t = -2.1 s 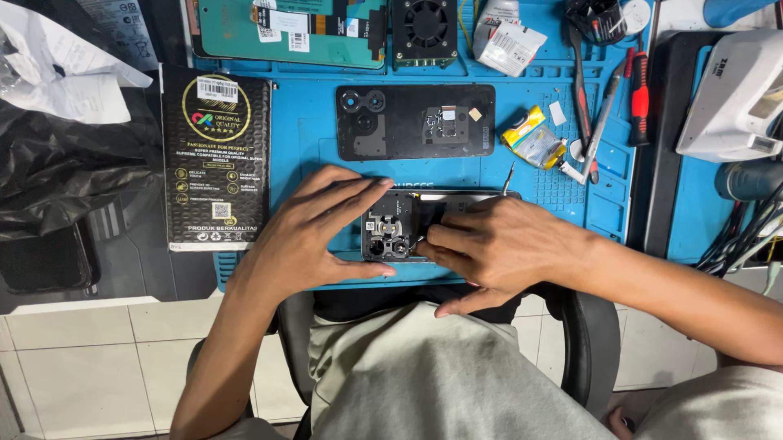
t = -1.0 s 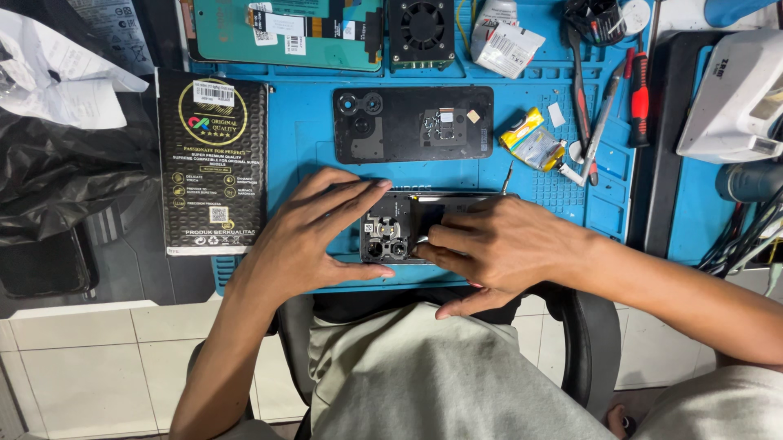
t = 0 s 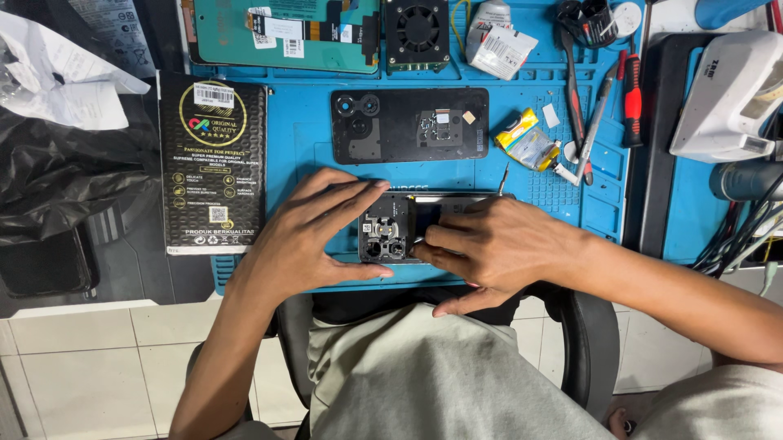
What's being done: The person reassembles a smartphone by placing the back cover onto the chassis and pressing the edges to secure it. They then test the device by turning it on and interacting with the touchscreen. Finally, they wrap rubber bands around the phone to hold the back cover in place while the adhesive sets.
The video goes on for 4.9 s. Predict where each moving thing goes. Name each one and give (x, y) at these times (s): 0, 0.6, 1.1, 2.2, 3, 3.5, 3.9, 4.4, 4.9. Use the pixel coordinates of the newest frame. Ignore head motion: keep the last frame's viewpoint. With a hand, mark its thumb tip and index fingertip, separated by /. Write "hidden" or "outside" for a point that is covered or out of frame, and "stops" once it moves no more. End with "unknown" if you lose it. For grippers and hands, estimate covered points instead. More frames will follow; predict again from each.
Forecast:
precision screwdriver with red cap: (489, 225) (490, 226) (473, 226) (487, 223) (474, 226) (541, 244) (557, 234) (542, 242) (550, 249)
right hand: (442, 315)/(424, 246) (440, 315)/(424, 248) (431, 320)/(449, 260) (444, 323)/(426, 248) (436, 326)/(447, 257) (474, 314)/(489, 253) (473, 267)/(479, 185) (478, 264)/(498, 174) (511, 262)/(527, 160)

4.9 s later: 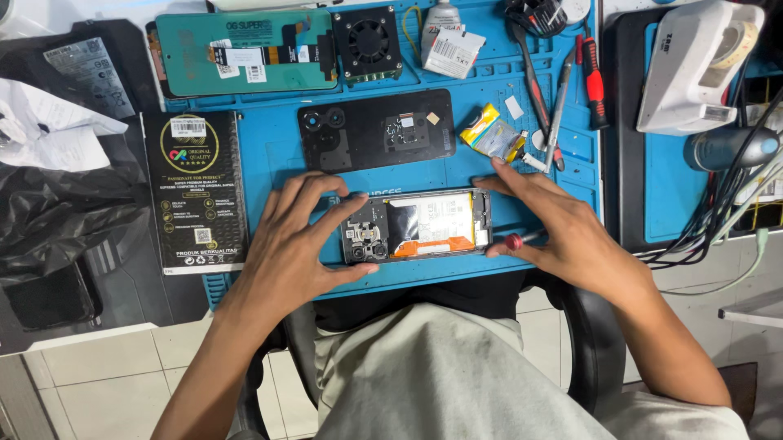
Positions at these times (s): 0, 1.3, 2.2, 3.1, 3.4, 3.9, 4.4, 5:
smartphone without back cover: (416, 226) (426, 224) (419, 203) (402, 245) (404, 259) (423, 273) (434, 274) (456, 303)
precision screwdriver with red cap: (529, 240) (559, 247) (589, 257) (540, 339) (539, 345) (546, 361) (564, 372) (605, 409)
left hand: (368, 274)/(360, 201) (371, 271)/(350, 187) (422, 248)/(424, 248) (430, 259)/(400, 196) (440, 297)/(409, 203) (466, 279)/(449, 213) (478, 282)/(462, 212) (479, 279)/(477, 231)
right hand: (496, 255)/(495, 155) (508, 247)/(497, 205) (546, 231)/(541, 198) (456, 289)/(476, 266) (454, 302)/(471, 280) (456, 309)/(475, 283) (463, 316)/(487, 283) (490, 349)/(504, 314)

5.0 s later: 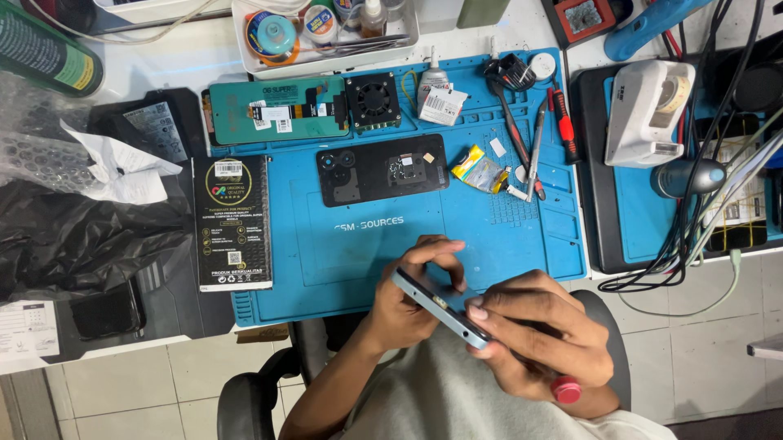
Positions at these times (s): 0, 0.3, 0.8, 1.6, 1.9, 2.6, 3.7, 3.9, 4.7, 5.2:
smartphone without back cover: (440, 306) (447, 310) (453, 316) (433, 298) (428, 295) (436, 264) (419, 258) (423, 261) (471, 265) (480, 296)
precision screwdriver with red cap: (559, 384) (577, 389) (588, 402) (573, 385) (561, 381) (552, 290) (511, 291) (516, 297) (577, 265) (570, 275)
left hand: (466, 291)/(459, 245) (464, 298)/(457, 251) (459, 295)/(454, 258) (409, 274)/(434, 253) (400, 276)/(427, 249) (413, 280)/(412, 266) (384, 274)/(377, 261) (404, 292)/(395, 266) (416, 326)/(402, 290) (451, 368)/(437, 351)
right hand: (466, 339)/(475, 307) (480, 357)/(490, 322) (499, 366)/(508, 338) (476, 359)/(486, 324) (468, 335)/(482, 313) (505, 268)/(500, 254) (471, 281)/(471, 262) (470, 285)/(468, 266) (531, 255)/(536, 246) (521, 251)/(523, 249)

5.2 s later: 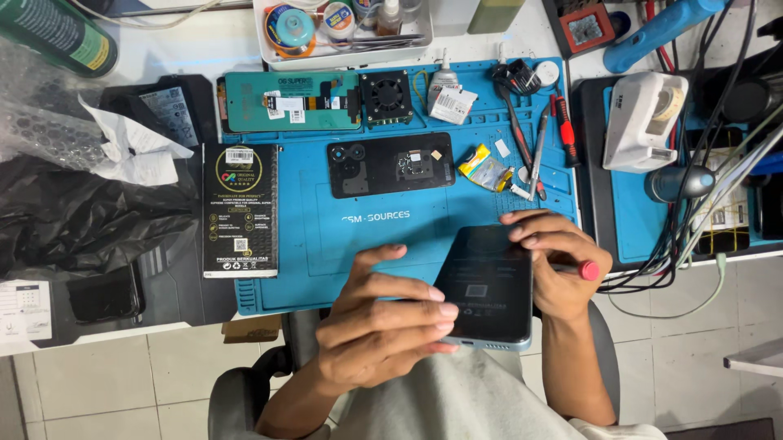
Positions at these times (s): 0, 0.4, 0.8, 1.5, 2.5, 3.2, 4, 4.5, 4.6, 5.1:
smartphone without back cover: (485, 285) (448, 251) (444, 245) (465, 241) (458, 233) (495, 227) (459, 225) (455, 196) (465, 194) (476, 191)
precision screwdriver with red cap: (570, 268) (573, 253) (591, 209) (568, 236) (474, 191) (500, 184) (508, 216) (505, 264) (499, 275) hidden
left hand: (458, 351)/(446, 333) (377, 256)/(369, 223) (377, 249)/(379, 222) (421, 294)/(423, 260) (506, 426)/(530, 413) (477, 379)/(476, 376) (466, 239)/(394, 141) (503, 226)/(358, 121) (520, 243)/(366, 128) (523, 248)/(374, 136)
right hand: (523, 244)/(525, 244) (507, 241)/(502, 222) (531, 206)/(516, 171) (506, 224)/(514, 190) (456, 207)/(441, 201) (469, 215)/(442, 217) (507, 219)/(462, 157) (506, 247)/(461, 184) (526, 245)/(470, 184) (534, 231)/(460, 175)

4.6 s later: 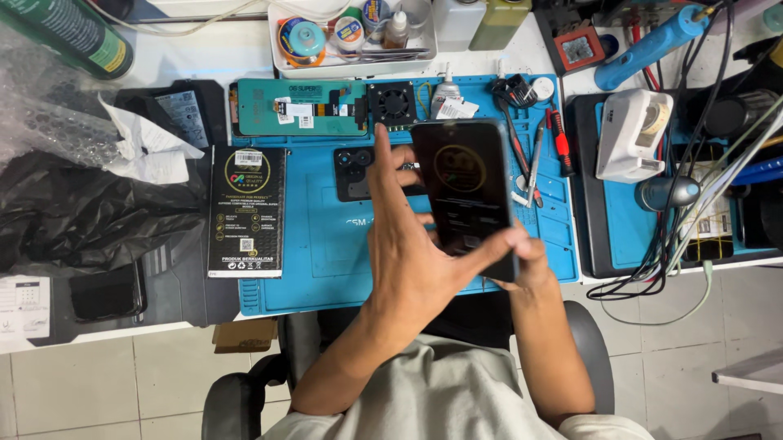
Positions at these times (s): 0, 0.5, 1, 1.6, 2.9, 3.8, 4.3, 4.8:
smartphone without back cover: (464, 198) (474, 195) (478, 204) (475, 201) (456, 191) (460, 195) (458, 192) (467, 196)
precision screwdriver with red cap: (495, 279) hidden hidden (467, 297) stops
left hand: (518, 241)/(374, 132) (521, 246)/(383, 138) (503, 248)/(411, 137) (456, 216)/(413, 144) (455, 239)/(391, 139) (440, 240)/(394, 140) (468, 253)/(395, 134) (454, 253)/(398, 146)
right hand: (521, 248)/(466, 192) (529, 234)/(457, 183) (532, 247)/(466, 180) (536, 234)/(443, 213) (518, 218)/(433, 211) (521, 223)/(438, 216) (518, 225)/(434, 213) (527, 229)/(436, 216)

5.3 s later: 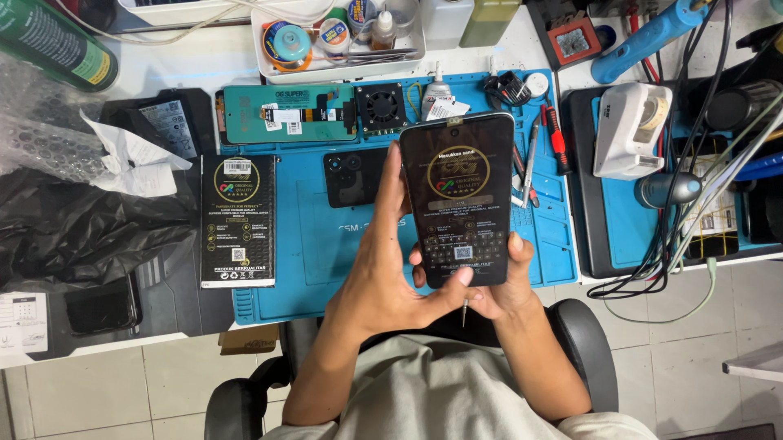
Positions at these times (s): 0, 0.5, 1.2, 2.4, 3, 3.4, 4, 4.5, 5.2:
smartphone without back cover: (459, 200) (455, 201) (454, 202) (447, 199) (445, 177) (440, 167) (443, 174) (450, 183) (450, 185)
left hand: (469, 273)/(386, 149) (497, 275)/(378, 159) (496, 282)/(371, 159) (489, 279)/(371, 148) (469, 265)/(373, 130) (484, 251)/(367, 116) (489, 254)/(372, 124) (494, 274)/(373, 140) (492, 281)/(374, 139)
right hand: (522, 236)/(432, 218) (514, 234)/(450, 218) (512, 240)/(450, 212) (505, 229)/(440, 211) (507, 212)/(420, 199) (499, 200)/(433, 187) (502, 206)/(441, 187) (506, 217)/(443, 195) (508, 219)/(442, 206)

